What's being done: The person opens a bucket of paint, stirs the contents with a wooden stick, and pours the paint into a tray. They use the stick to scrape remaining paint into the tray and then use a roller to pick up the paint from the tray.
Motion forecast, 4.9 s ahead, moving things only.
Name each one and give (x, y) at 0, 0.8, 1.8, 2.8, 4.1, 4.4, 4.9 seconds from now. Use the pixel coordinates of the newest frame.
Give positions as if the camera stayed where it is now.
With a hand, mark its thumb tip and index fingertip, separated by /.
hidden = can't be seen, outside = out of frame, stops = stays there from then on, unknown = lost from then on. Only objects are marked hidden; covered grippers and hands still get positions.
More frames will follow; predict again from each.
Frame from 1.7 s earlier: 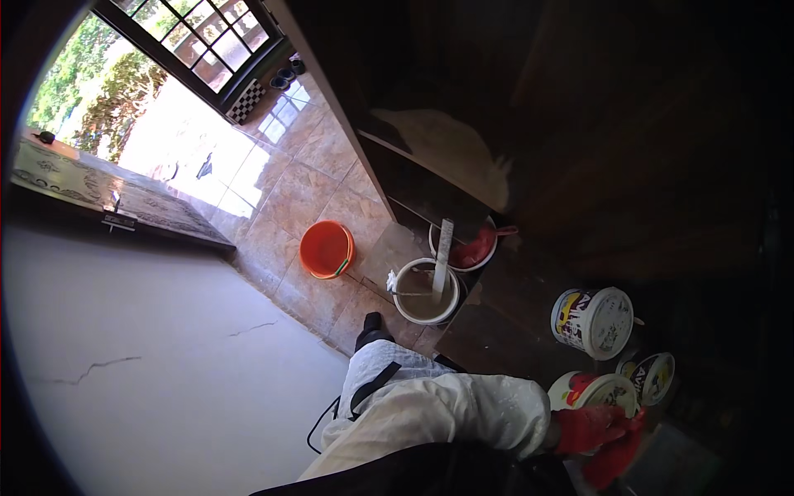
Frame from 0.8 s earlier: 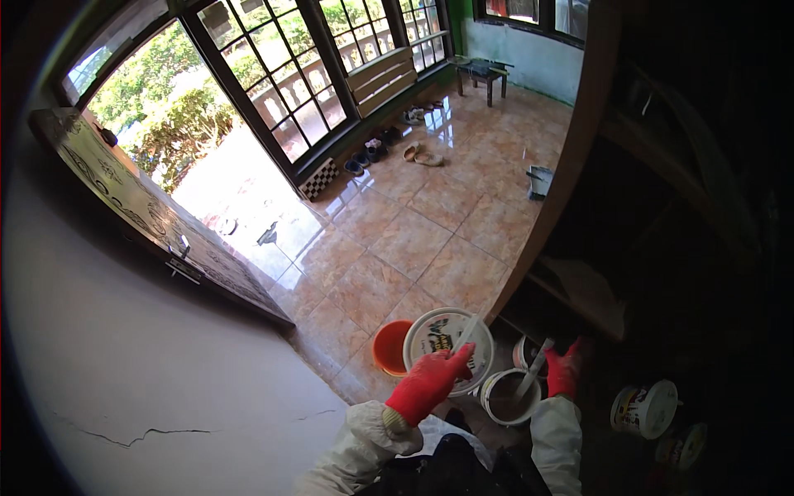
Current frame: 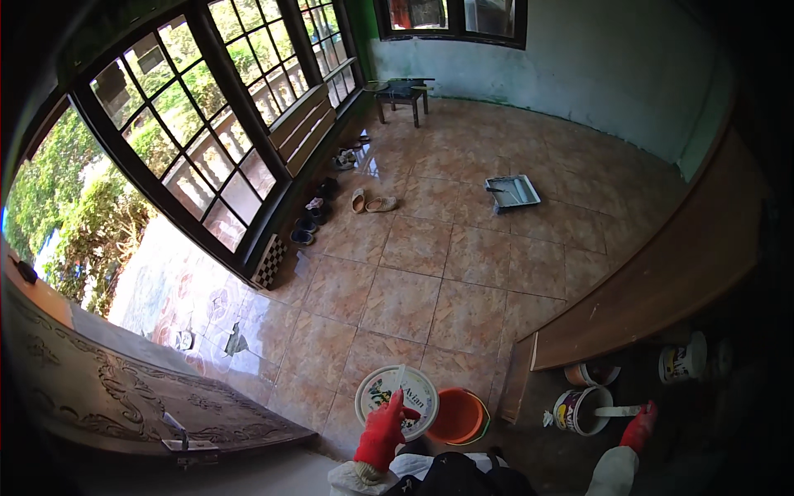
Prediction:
white paint bucket with red label: (397, 405) (363, 265) (453, 109) (519, 104) (479, 187) (477, 194) (479, 197)
round white printed bucket lid: (397, 402) (360, 270) (453, 115) (518, 110) (475, 203) (473, 212) (475, 217)
long wooden stirring stick: (622, 410) (542, 408) (480, 111) (480, 125) (427, 200) (444, 223) (452, 225)
left hand: (404, 419)/(401, 400) (355, 255)/(364, 276) (458, 111)/(459, 120) (520, 112)/(507, 111) (473, 204)/(469, 202) (487, 214)/(485, 217) (488, 223)/(487, 228)
right hand: (642, 406)/(648, 402) (601, 446)/(598, 445) (508, 104)/(511, 109) (476, 109)/(477, 115) (447, 186)/(443, 191) (458, 207)/(453, 210) (458, 208)/(455, 209)

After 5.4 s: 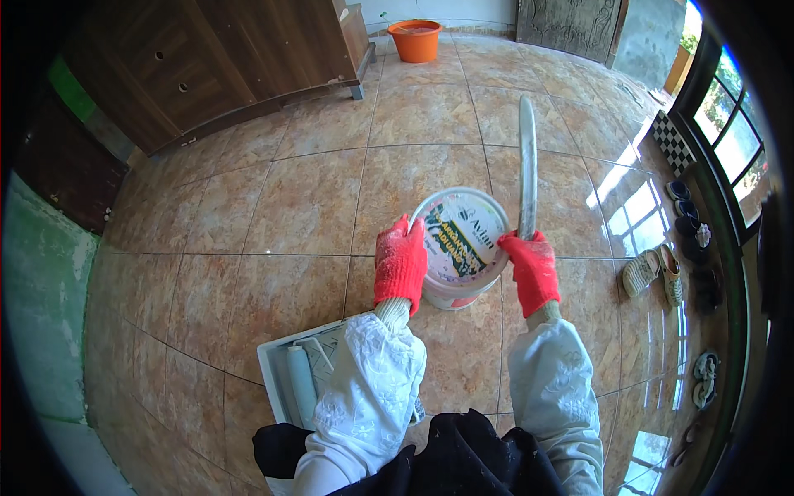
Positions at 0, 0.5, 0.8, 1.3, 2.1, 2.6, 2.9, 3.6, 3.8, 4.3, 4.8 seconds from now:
white paint bucket with red label: (457, 283) (457, 283) (457, 283) (457, 283) (457, 283) (457, 283) (457, 255) (453, 269) stops
round white printed bucket lid: (459, 241) (587, 304) (561, 347) (540, 365) stops
long wooden stirring stick: (528, 171) (665, 206) (565, 287) (539, 286) (510, 246) (515, 250) (483, 232) (489, 231) (471, 259) (496, 258) (478, 261)
paint-stained roller tray: (313, 374) (313, 374) (337, 382) (336, 380) (333, 384) (333, 384) (333, 384) (333, 384) (333, 384) (332, 389) (335, 378)
left hand: (421, 220)/(414, 220) (428, 406)/(443, 406) (380, 415)/(386, 415) (381, 419)/(385, 417) (393, 383)/(366, 363) (500, 282)/(470, 249) (434, 273)/(413, 265) (367, 349)/(341, 360) (331, 434)/(331, 459) (335, 437)/(333, 431) (318, 420)/(320, 415)
right hand: (509, 238)/(517, 238) (598, 326)/(607, 322) (560, 373)/(565, 371) (590, 370)/(588, 352) (550, 222)/(548, 188) (544, 222)/(548, 201) (527, 183)/(495, 188) (506, 188)/(494, 189) (506, 199)/(491, 205) (521, 207)/(515, 194) (499, 194)/(482, 214)

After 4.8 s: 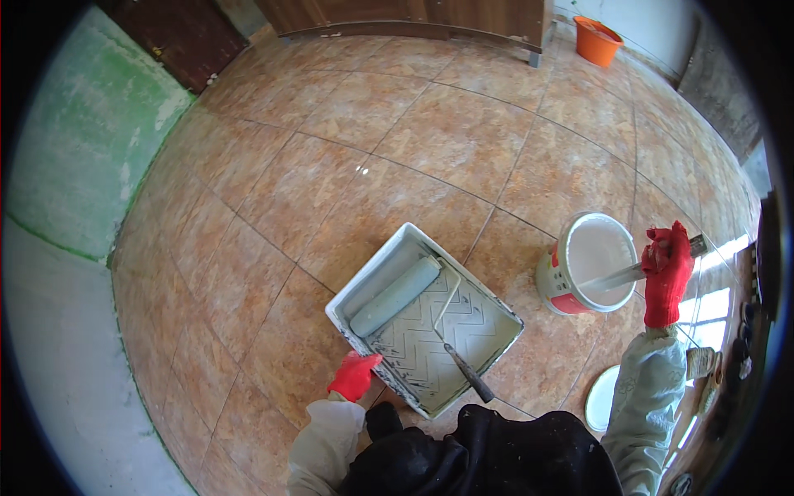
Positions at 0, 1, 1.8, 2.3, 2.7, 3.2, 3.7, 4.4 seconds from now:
long wooden stirring stick: (635, 272) (633, 264) (641, 270) (647, 279) (636, 275) (640, 293) stops
paint-stained roller tray: (424, 320) (464, 285) stops
light blue paint roller: (395, 296) (395, 296) (395, 296) (462, 251) (467, 259) (469, 290) (456, 313) (467, 285)
left hand: (376, 355)/(380, 351) (403, 285)/(408, 278) (450, 334)/(437, 319) (471, 325)/(463, 334) (443, 325)/(446, 331) (452, 385)/(447, 385) (462, 413)/(459, 413) (469, 390)/(470, 386)
right hand: (679, 224)/(657, 232) (686, 229)/(662, 236) (689, 230)/(665, 231) (696, 244)/(674, 239) (690, 245)/(667, 241) (701, 288)/(683, 276) (676, 296)/(669, 277) (667, 303)/(661, 284)

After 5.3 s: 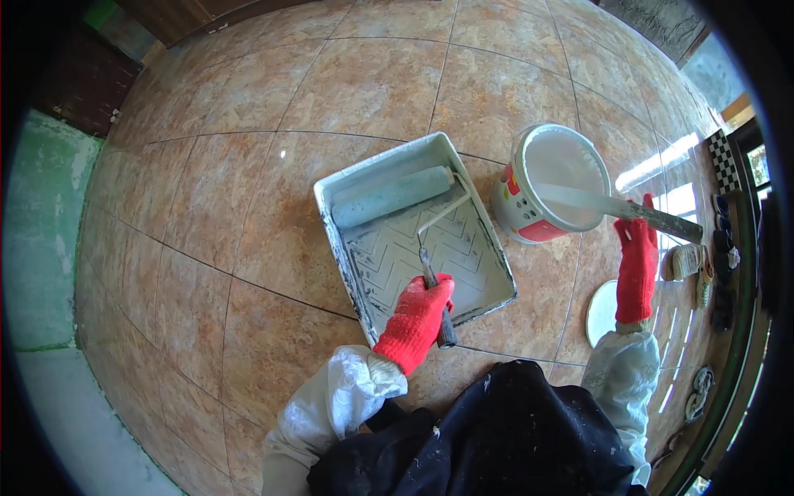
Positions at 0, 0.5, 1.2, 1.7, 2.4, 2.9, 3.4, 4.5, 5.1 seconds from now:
white paint bucket with red label: (551, 185) (551, 185) (551, 185) (551, 185) (560, 181) (567, 170) (378, 69) (215, 210) (255, 159)
long wooden stirring stick: (615, 207) (615, 196) (611, 158) (607, 163) (634, 163) (650, 115) outside (212, 171) (269, 144)
light blue paint roller: (392, 197) (389, 194) (398, 226) (390, 232) (389, 200) stops
left hand: (448, 283)/(447, 286) (444, 274)/(443, 290) (440, 348)/(435, 344) (426, 339)/(413, 334) (537, 198)/(520, 197) (519, 202)/(509, 168) (303, 92)/(303, 96) (190, 227)/(199, 216) (223, 159)/(237, 144)
right hand: (644, 214)/(637, 195) (665, 160)/(629, 158) (641, 134)/(612, 137) (635, 135)/(611, 142) (635, 132)/(616, 144) (656, 84)/(631, 101) unknown

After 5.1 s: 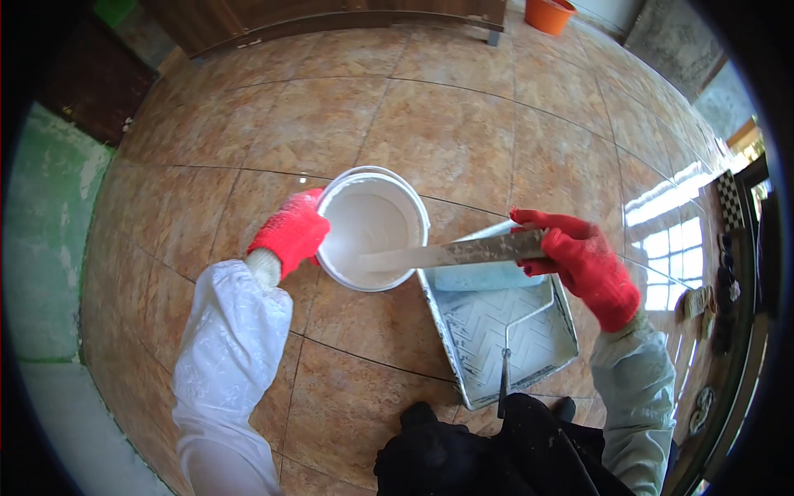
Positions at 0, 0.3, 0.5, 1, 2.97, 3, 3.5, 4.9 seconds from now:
white paint bucket with red label: (371, 231) (374, 231) (369, 230) (359, 237) (398, 253) (397, 253) (400, 257) (408, 260)
long wooden stirring stick: (454, 253) (467, 242) (467, 242) (467, 242) (453, 272) (450, 274) (441, 243) (502, 287)
light blue paint roller: (489, 274) (489, 274) (492, 275) (492, 282) (514, 348) stops
left hand: (328, 224)/(337, 204) (327, 225)/(331, 202) (318, 227)/(318, 202) (308, 236)/(313, 213) (346, 253)/(333, 215) (347, 253)/(333, 216) (359, 257)/(346, 211) (372, 252)/(345, 219)
right hand: (551, 237)/(522, 224) (516, 365)/(527, 349) (491, 400)/(507, 383) (539, 386)/(550, 366) (508, 274)/(506, 240) (508, 279)/(508, 251) (530, 250)/(491, 217) (591, 321)/(574, 301)

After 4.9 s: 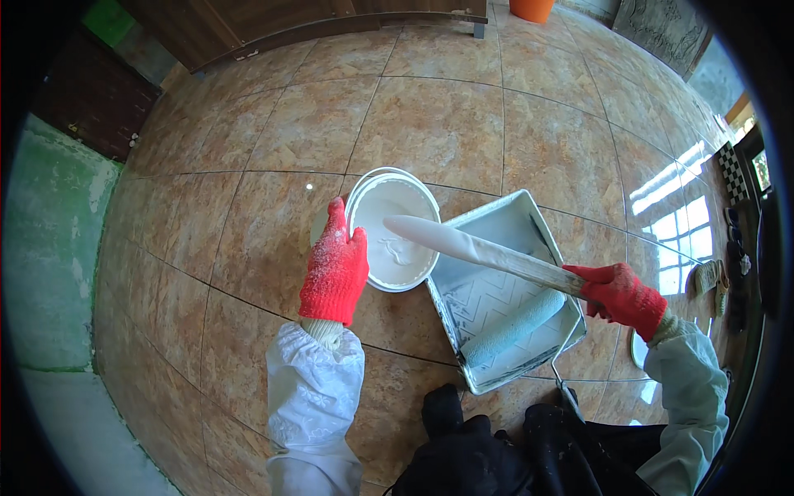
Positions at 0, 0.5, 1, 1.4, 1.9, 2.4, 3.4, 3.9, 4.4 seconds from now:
long wooden stirring stick: (486, 253) (556, 257) (569, 260) (568, 259) (563, 262) (561, 259) (567, 272) stops
right hand: (590, 290)/(570, 271) (646, 304)/(633, 283) (655, 298)/(646, 268) (664, 291)/(652, 260) (664, 290)/(648, 260) (662, 289)/(644, 261) (648, 299)/(641, 276) (658, 296)/(645, 283) (660, 299)/(648, 291)

